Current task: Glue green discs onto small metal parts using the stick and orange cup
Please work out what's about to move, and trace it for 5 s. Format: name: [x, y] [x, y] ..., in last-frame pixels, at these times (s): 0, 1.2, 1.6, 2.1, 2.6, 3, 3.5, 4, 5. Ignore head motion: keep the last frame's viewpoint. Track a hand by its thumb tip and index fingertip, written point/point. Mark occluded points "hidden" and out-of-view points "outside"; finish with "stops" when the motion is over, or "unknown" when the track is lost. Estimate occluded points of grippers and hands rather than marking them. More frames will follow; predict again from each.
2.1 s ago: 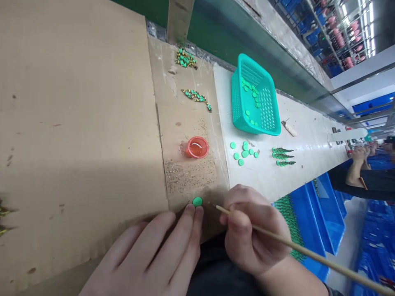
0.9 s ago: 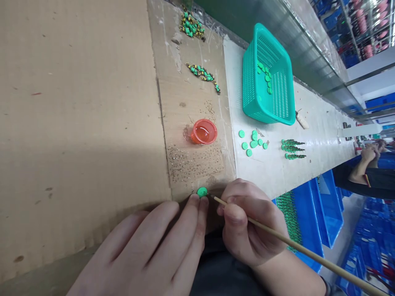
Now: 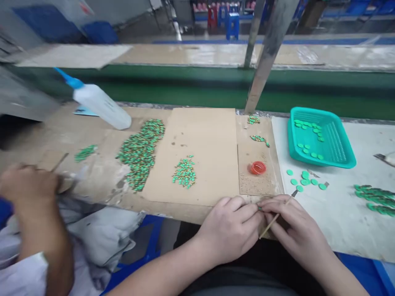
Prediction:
wooden glue stick with metal tip: [278, 215] [302, 225] [351, 281] [333, 251] [272, 202] [332, 209] [335, 202] [337, 201] [326, 197]
small green and gold metal part: hidden [181, 124] [299, 245] [297, 240] [255, 203] [267, 201] [269, 201] [270, 202] [271, 204]
left hand: [258, 223]/[261, 215] [203, 122]/[187, 140] [307, 246]/[292, 240] [297, 239]/[292, 233] [257, 204]/[249, 201] [265, 201]/[265, 201] [266, 200]/[267, 199] [267, 201]/[269, 201] [269, 204]/[272, 204]
right hand: [267, 213]/[261, 211] [295, 212]/[294, 215] [330, 271]/[300, 266] [313, 235]/[307, 237] [269, 204]/[265, 206] [318, 218]/[305, 203] [324, 207]/[319, 206] [322, 206]/[320, 207] [312, 205]/[308, 208]

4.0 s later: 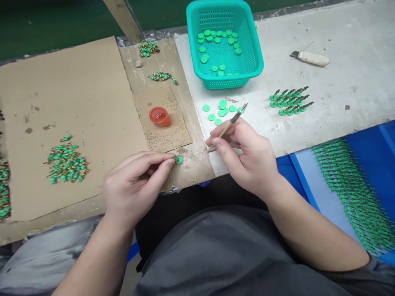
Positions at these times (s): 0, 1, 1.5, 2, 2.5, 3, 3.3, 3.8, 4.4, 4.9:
wooden glue stick with metal tip: [227, 127] [212, 128] [176, 130] [170, 132] [168, 132] [156, 129] [178, 132] [188, 138] [187, 142] [195, 136]
right hand: [215, 141]/[212, 143] [199, 146]/[197, 150] [175, 149]/[165, 149] [174, 149]/[155, 139] [173, 150]/[156, 146] [164, 146]/[151, 145] [171, 150]/[169, 154] [173, 157]/[177, 162] [172, 158]/[169, 161] [174, 156]/[188, 167]

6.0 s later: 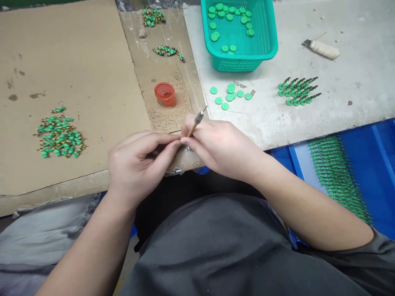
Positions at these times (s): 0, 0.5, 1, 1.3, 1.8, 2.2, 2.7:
wooden glue stick with metal tip: [194, 126] [180, 126] [244, 127] [243, 131] [240, 134] [279, 159] [312, 160]
green plastic disc: hidden hidden [176, 145] [155, 205] hidden [259, 118] hidden
small green and gold metal part: hidden hidden [169, 144] [139, 190] hidden [264, 110] hidden
left hand: [179, 142]/[181, 141] [179, 142]/[180, 143] [161, 141]/[166, 142] unknown
right hand: [183, 137]/[177, 137] [176, 139]/[170, 137] [216, 132]/[219, 141] [222, 133]/[220, 144] [217, 136]/[216, 148] [264, 164]/[260, 169] [300, 160]/[297, 167]

